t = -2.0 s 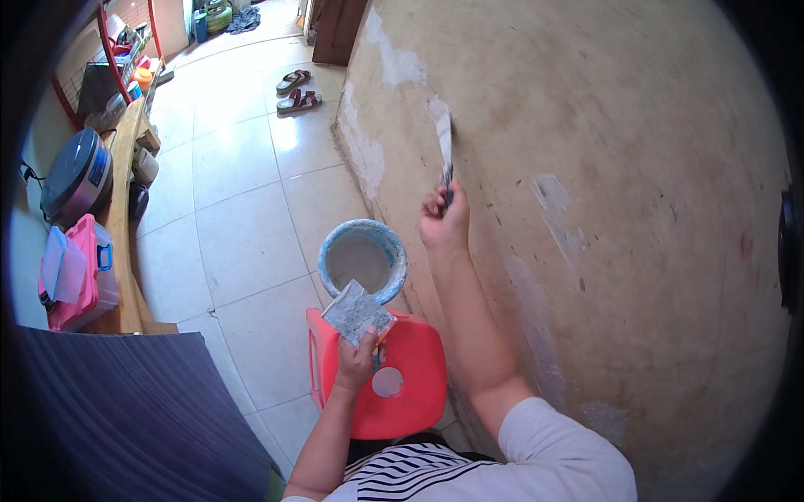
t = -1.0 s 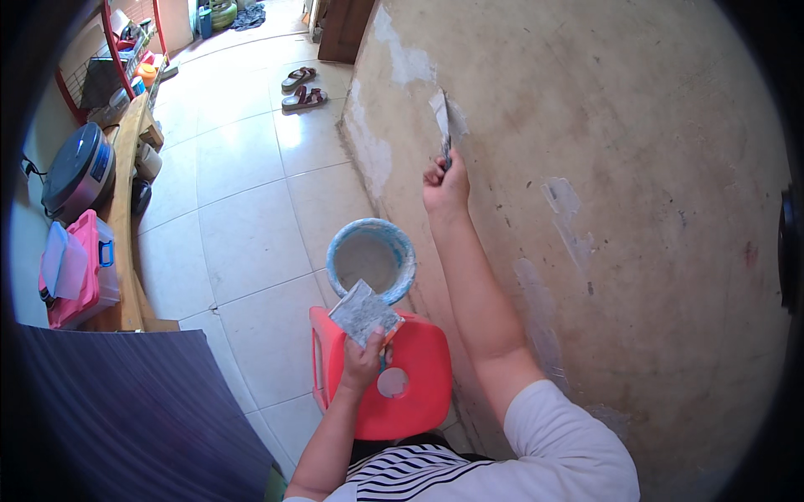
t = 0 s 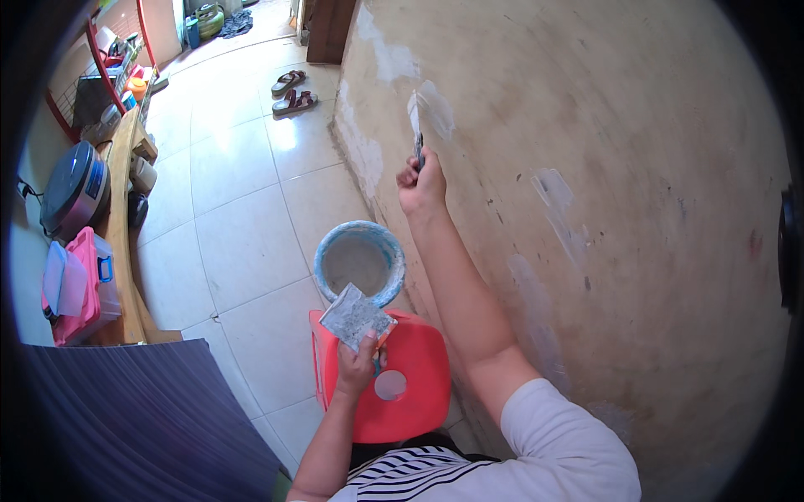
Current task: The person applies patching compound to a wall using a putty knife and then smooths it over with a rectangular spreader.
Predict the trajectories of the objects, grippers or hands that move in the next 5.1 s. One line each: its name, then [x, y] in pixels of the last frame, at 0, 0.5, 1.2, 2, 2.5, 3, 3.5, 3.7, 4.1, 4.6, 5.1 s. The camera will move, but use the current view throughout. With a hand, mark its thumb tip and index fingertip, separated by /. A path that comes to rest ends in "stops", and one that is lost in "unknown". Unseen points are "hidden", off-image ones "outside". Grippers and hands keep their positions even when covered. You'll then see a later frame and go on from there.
putty knife with black handle: [417, 133] [472, 205] [492, 281] [508, 294] [546, 314] [538, 302] [513, 271] [539, 268] [552, 310] [546, 325] [521, 313]
rectangular spreader with orange edge: [357, 319] [352, 316] [351, 304] [356, 297] stops
left hand: [371, 332]/[379, 328] [368, 330]/[377, 326] [363, 312]/[374, 323] [371, 304]/[383, 316] stops
right hand: [426, 147]/[421, 157] [485, 230]/[475, 240] [503, 301]/[496, 309] [512, 318]/[522, 301] [549, 353]/[549, 322] [539, 341]/[543, 316] [517, 303]/[518, 300] [544, 294]/[552, 295] [553, 341]/[558, 339] [542, 350]/[548, 347] [520, 340]/[528, 337]

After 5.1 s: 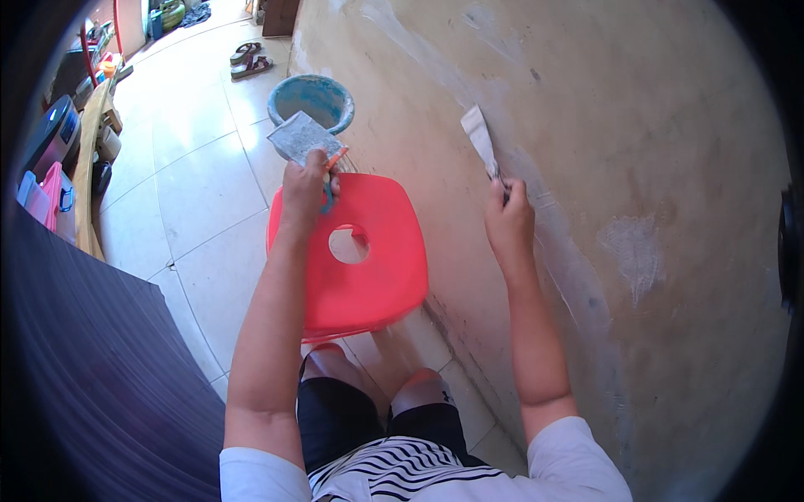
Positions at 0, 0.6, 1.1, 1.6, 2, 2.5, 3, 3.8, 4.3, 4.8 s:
putty knife with black handle: [487, 156] [442, 129] [386, 132] [353, 106] [314, 93] [283, 108] [286, 111] [286, 111] [285, 109] [288, 105]
rectangular spreader with orange edge: [306, 141] [309, 154] [335, 166] [318, 143] [381, 80] [352, 28] [395, 50] [416, 64] [426, 79] [432, 83]
blue plastic dipper of patching compound: [310, 108] [336, 103] [365, 97] [330, 87] [296, 90] [262, 109] [267, 112] [265, 112] [266, 109] [268, 104]
left hand: [323, 149]/[333, 168] [321, 170]/[329, 198] [355, 187]/[376, 227] [344, 152]/[372, 164] [290, 125]/[323, 131] [291, 139]/[304, 142] [294, 142]/[305, 143] [297, 143]/[302, 144] [296, 141]/[302, 143] [295, 135]/[300, 138]
right hand: [494, 184]/[503, 187] [477, 163]/[484, 150] [431, 225]/[422, 165] [355, 141]/[366, 144] [402, 82]/[401, 92] [353, 29]/[364, 28] [388, 54]/[399, 53] [411, 65]/[423, 65] [429, 86]/[440, 85] [429, 90]/[441, 92]

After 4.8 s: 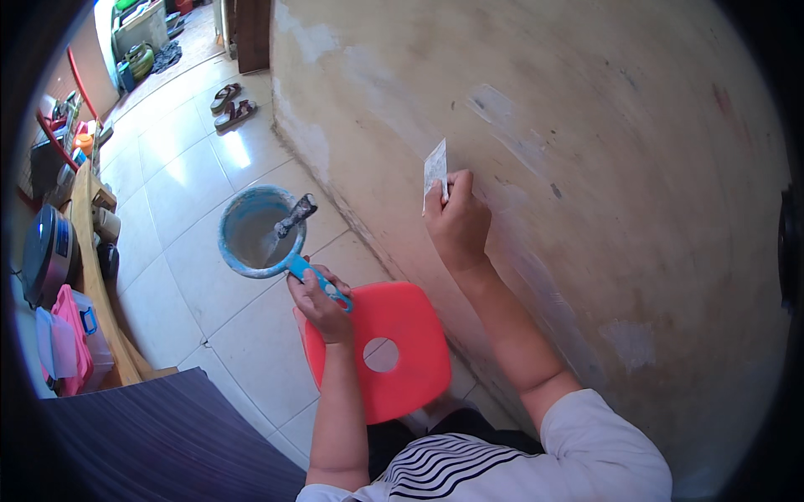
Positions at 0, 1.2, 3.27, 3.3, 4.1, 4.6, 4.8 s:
rectangular spreader with orange edge: [436, 174] [545, 221] [517, 279] [522, 287] [536, 283] [585, 377] [547, 341]
left hand: [303, 270]/[306, 257] [304, 271]/[304, 257] [297, 251]/[309, 261] [296, 250]/[308, 260] [295, 241]/[303, 248] [288, 237]/[296, 249] [286, 233]/[294, 243]
right hand: [434, 184]/[447, 185] [553, 234]/[564, 232] [520, 290]/[530, 286] [525, 297]/[535, 294] [543, 291]/[554, 288] [586, 386]/[596, 385] [547, 351]/[559, 346]

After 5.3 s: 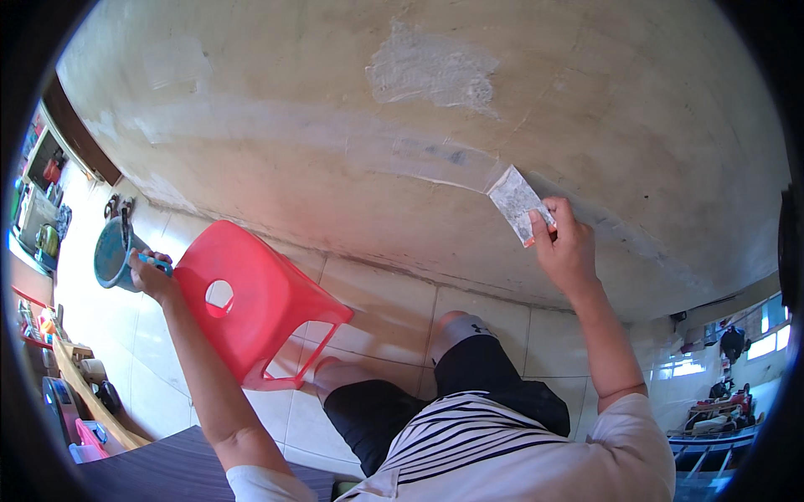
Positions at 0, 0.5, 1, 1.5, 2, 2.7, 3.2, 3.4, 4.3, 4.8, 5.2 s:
putty knife with black handle: [126, 235] [118, 245] [113, 303] [130, 297] [169, 312] [335, 307] [367, 300] [387, 294] [388, 291] [387, 292] [401, 289]
rectangular spreader with orange edge: [521, 205] [489, 189] [405, 187] [527, 228] [530, 214] [533, 206] [616, 248] [597, 249] [592, 245] [605, 239] [514, 218]
blue plastic dipper of patching compound: [121, 255] [115, 262] [114, 326] [132, 322] [169, 337] [321, 314] [350, 301] [369, 296] [370, 293] [372, 298] [387, 292]
left hand: [133, 249]/[145, 254] [124, 277]/[134, 275] [126, 332]/[135, 327] [147, 348]/[155, 333] [195, 402]/[201, 371] [324, 397]/[337, 369] [348, 379]/[366, 357] [373, 377]/[379, 354] [370, 367]/[379, 348] [370, 372]/[379, 350] [382, 368]/[390, 346]
right hand: [532, 215]/[541, 207] [500, 197]/[510, 191] [412, 208]/[423, 201] [526, 241]/[534, 235] [538, 223]/[547, 219] [539, 223]/[550, 215] [624, 259]/[626, 255] [605, 263]/[609, 258] [605, 258]/[609, 258] [617, 249]/[620, 258] [527, 232]/[535, 231]

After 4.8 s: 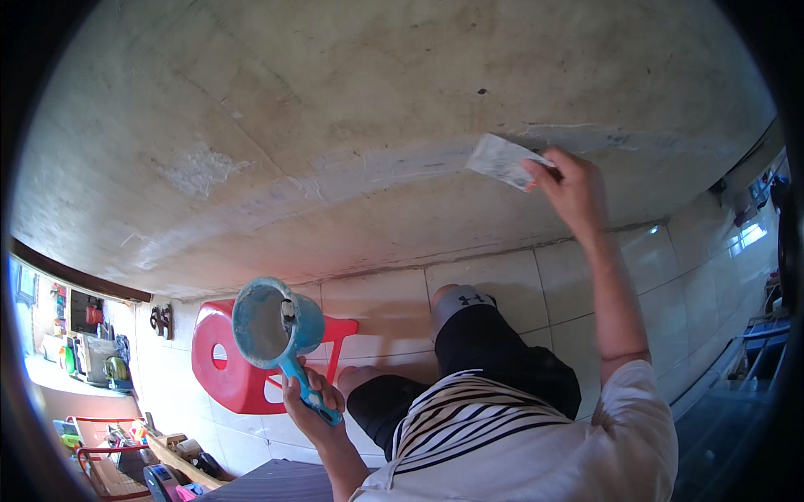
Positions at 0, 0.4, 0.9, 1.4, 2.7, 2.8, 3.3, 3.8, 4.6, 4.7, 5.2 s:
putty knife with black handle: [288, 314] [292, 310] [289, 308] [290, 299] [291, 308] [289, 305] [299, 302] [309, 300] stops
rectangular spreader with orange edge: [507, 162] [356, 208] [521, 162] [453, 178] [569, 186] [509, 182] [583, 169] [572, 152] [463, 169] [537, 162] [522, 151]
blue plastic dipper of patching compound: [276, 323] [280, 316] [280, 319] [283, 308] [290, 323] [288, 319] [291, 311] [293, 303] stops
right hand: [529, 166]/[545, 174] [377, 214]/[393, 205] [543, 166]/[553, 170] [475, 182]/[494, 181] [598, 194]/[601, 197] [546, 184]/[553, 183] [610, 180]/[615, 186] [597, 153]/[607, 163] [497, 166]/[514, 170] [566, 161]/[577, 165] [562, 154]/[570, 157]

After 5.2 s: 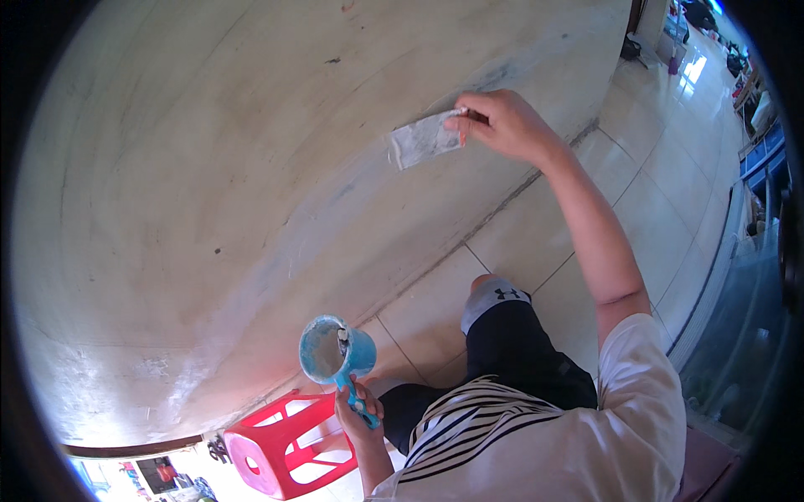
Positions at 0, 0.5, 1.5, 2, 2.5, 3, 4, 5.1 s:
rectangular spreader with orange edge: [427, 138] [536, 99] [448, 131] [563, 56] [533, 61] [514, 88] [555, 21] [480, 42]
left hand: [341, 388]/[354, 378] [341, 386]/[355, 376] [336, 385]/[350, 377] [335, 386]/[350, 377] [333, 384]/[349, 377] [333, 384]/[347, 378] [335, 382]/[347, 387] [329, 388]/[342, 390]
right hand: [456, 122]/[465, 119] [559, 101]/[563, 106] [478, 122]/[483, 127] [584, 57]/[587, 69] [540, 82]/[527, 86] [522, 111]/[509, 116] [553, 31]/[560, 43] [483, 68]/[492, 75]

